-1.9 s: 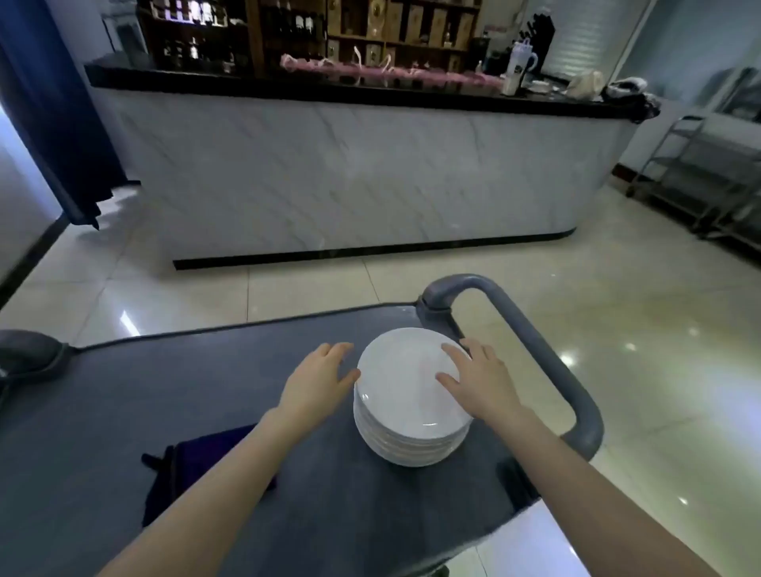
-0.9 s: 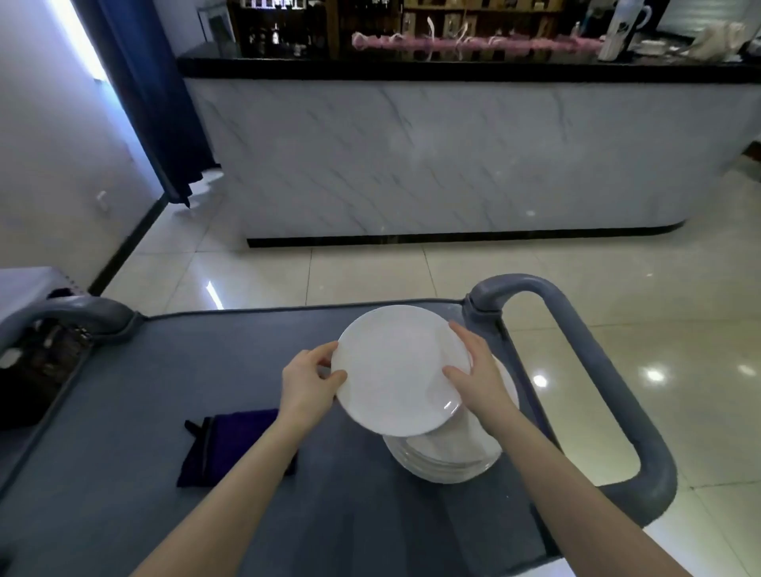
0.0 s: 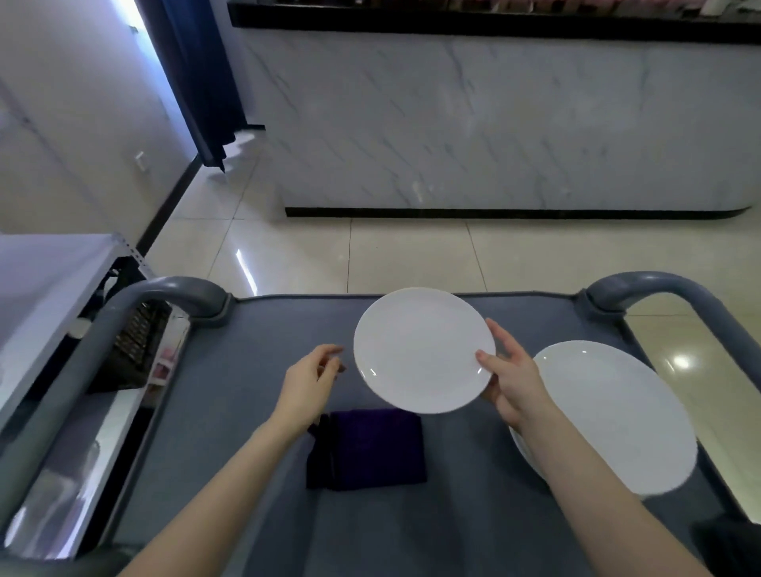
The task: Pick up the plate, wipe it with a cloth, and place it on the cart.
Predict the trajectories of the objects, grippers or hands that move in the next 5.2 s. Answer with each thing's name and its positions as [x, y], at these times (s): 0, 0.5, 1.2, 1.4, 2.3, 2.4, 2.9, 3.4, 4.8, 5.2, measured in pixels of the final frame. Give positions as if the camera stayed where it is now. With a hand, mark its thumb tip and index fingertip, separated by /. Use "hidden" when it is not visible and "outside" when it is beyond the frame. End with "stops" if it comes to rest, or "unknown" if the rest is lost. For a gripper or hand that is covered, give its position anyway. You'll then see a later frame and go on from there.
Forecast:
white round plate: [424, 350] [418, 367] [417, 359] [429, 365] [433, 353] [438, 352] [419, 370] [448, 372] [427, 344] [441, 340]
purple and black cloth: [367, 449] [367, 450] [378, 371] [400, 383] [406, 332] [402, 342] [388, 369] [434, 367] [390, 368] [400, 365]
left hand: [335, 359]/[342, 346] [351, 416]/[338, 414] [427, 388]/[423, 373] [402, 375]/[405, 337] [438, 349]/[435, 301] [429, 363]/[427, 315] [455, 380]/[475, 339] [417, 353]/[413, 300] [443, 343]/[455, 329] [438, 387]/[463, 353]
right hand: [474, 356]/[482, 322] [467, 362]/[470, 331] [463, 355]/[456, 335] [474, 362]/[469, 341] [486, 349]/[479, 321] [486, 348]/[481, 321] [463, 358]/[452, 337] [493, 368]/[486, 336] [473, 339]/[468, 309] [489, 339]/[484, 311]

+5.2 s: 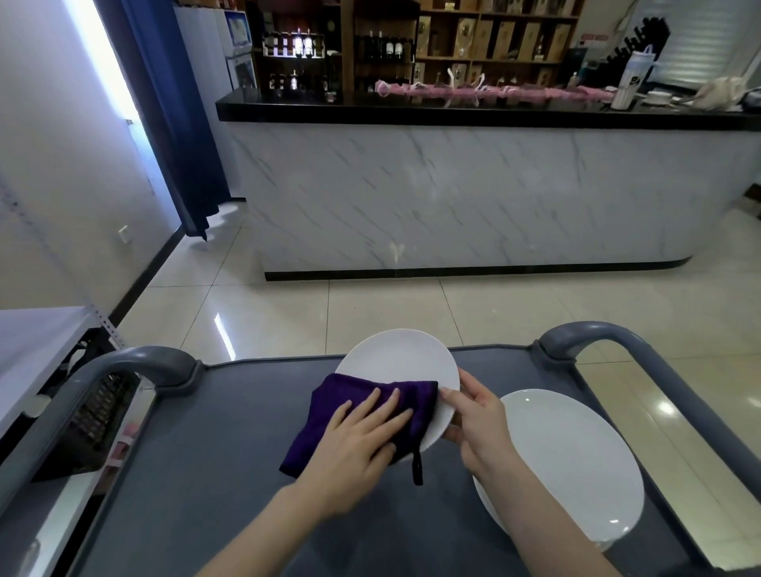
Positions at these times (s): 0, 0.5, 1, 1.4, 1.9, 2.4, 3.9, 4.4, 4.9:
white round plate: [395, 395] [395, 417] [402, 382] [396, 430] [422, 440] [409, 406] [402, 398] [401, 434] [412, 437]
purple and black cloth: [354, 422] [361, 385] [371, 425] [379, 387] [370, 425] [348, 427] [342, 421] [346, 421] [357, 422]
left hand: [394, 442]/[416, 407] [402, 386]/[406, 348] [421, 430]/[435, 389] [404, 387]/[399, 338] [399, 380]/[395, 368] [351, 376]/[348, 382] [347, 360]/[339, 349] [363, 363]/[357, 350] [385, 369]/[380, 352]
right hand: [440, 392]/[434, 366] [440, 408]/[434, 381] [446, 378]/[440, 358] [438, 410]/[428, 374] [420, 375]/[405, 370] [449, 356]/[440, 344] [450, 362]/[456, 345] [417, 357]/[433, 382] [420, 357]/[423, 374]

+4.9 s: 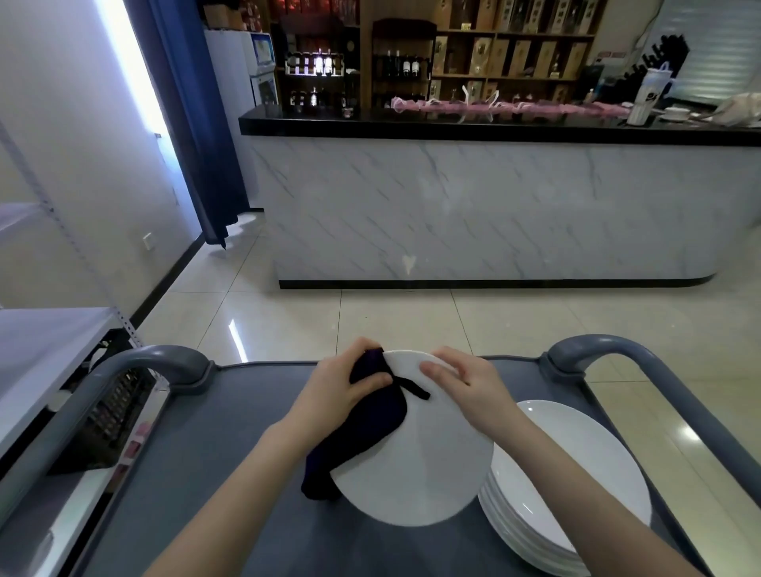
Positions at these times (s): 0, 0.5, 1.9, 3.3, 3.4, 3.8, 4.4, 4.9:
white round plate: [411, 438] [400, 392] [404, 397] [402, 426] [398, 405] [386, 404] [391, 404] [394, 416]
purple and black cloth: [359, 421] [353, 424] [354, 421] [342, 426] [344, 419] [333, 427] [348, 439] [342, 422]
left hand: [388, 371]/[383, 355] [350, 367]/[338, 357] [355, 357]/[338, 346] [364, 378]/[352, 357] [354, 363]/[337, 348] [337, 374]/[324, 358] [345, 389]/[324, 377] [355, 370]/[335, 354]
right hand: [422, 360]/[424, 376] [457, 359]/[451, 373] [464, 354]/[466, 390] [440, 358]/[452, 389] [451, 353]/[455, 391] [438, 354]/[437, 357] [447, 369]/[431, 382] [435, 352]/[435, 379]

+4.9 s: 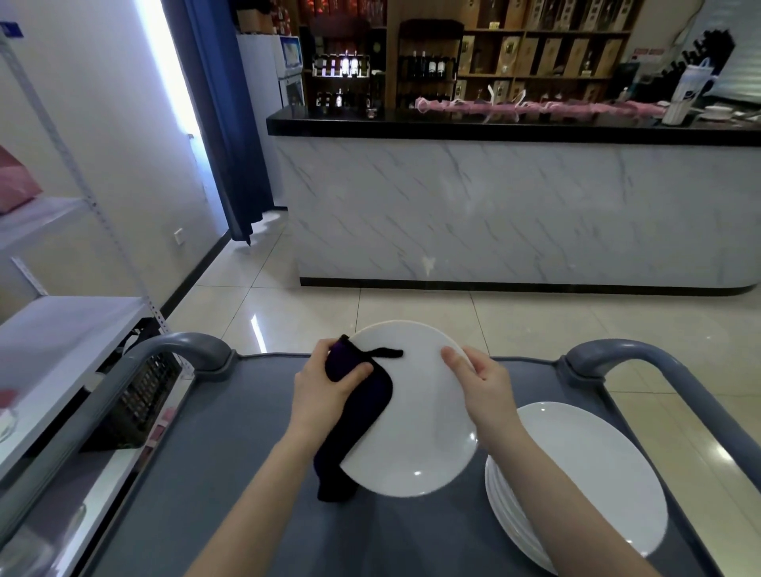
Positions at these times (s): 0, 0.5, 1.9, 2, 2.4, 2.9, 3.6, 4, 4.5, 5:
white round plate: [404, 408] [391, 377] [419, 382] [425, 380] [433, 388] [436, 380] [444, 382] [463, 396] [386, 394] [300, 447]
purple and black cloth: [354, 412] [353, 427] [368, 397] [375, 404] [388, 380] [392, 399] [391, 419] [377, 444] stops
left hand: [368, 362]/[350, 346] [346, 372]/[328, 369] [410, 369]/[401, 334] [427, 394]/[426, 353] [440, 371]/[428, 330] [451, 382]/[454, 344] [456, 407]/[457, 371] [417, 400]/[411, 369] [332, 382]/[328, 361] [251, 474]/[236, 439]
right hand: [447, 347]/[446, 374] [439, 379]/[447, 351] [439, 387]/[427, 388] [450, 380]/[436, 380] [457, 384]/[444, 384] [461, 382]/[445, 385] [472, 383]/[457, 386] [480, 399]/[468, 402] [412, 426]/[403, 414] [324, 486]/[321, 432]

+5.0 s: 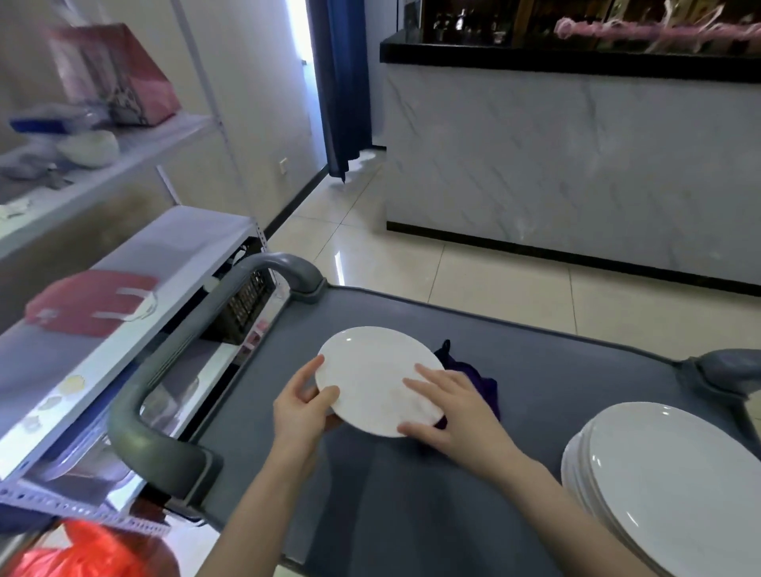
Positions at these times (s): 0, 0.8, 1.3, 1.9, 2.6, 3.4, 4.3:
white round plate: [380, 381] [314, 369] [322, 378] [316, 377] stops
white round plate: [687, 494] [687, 494] [687, 494] [687, 494] [626, 483] [592, 448] [534, 430]
purple and black cloth: [468, 388] [468, 388] [468, 388] [468, 388] [468, 388] [468, 388] [436, 405]
left hand: [334, 393]/[325, 359] [265, 380]/[263, 350] [274, 385]/[264, 354] [358, 368]/[370, 361] [611, 455]/[604, 425] [564, 420]/[570, 402] [440, 372]/[430, 347]
right hand: [400, 423]/[403, 373] [340, 399]/[346, 370] [349, 412]/[355, 383] [436, 388]/[433, 377] outside [724, 477]/[733, 445] [587, 432]/[602, 405]

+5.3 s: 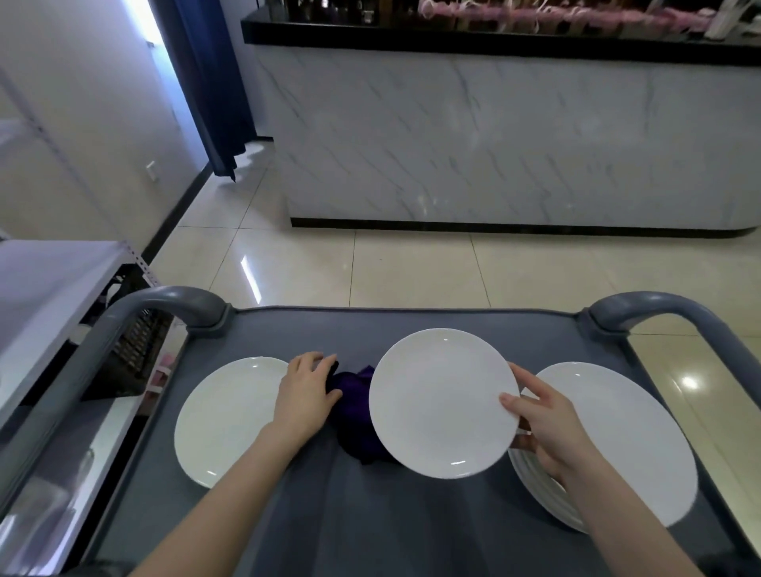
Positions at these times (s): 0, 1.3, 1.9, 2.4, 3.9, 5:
white round plate: [445, 403] [446, 369] [431, 362] [443, 345] [440, 364] [463, 395]
purple and black cloth: [359, 414] [406, 416] [433, 414] [419, 414] [414, 398] [439, 421]
left hand: [338, 385]/[332, 353] [422, 414]/[441, 398] [452, 380]/[447, 339] [475, 417]/[486, 370] [446, 347]/[448, 298] [454, 333]/[452, 337]
right hand: [500, 400]/[495, 366] [515, 388]/[515, 361] [502, 389]/[508, 359] [516, 373]/[523, 341] [514, 389]/[520, 348] [505, 353]/[489, 324]

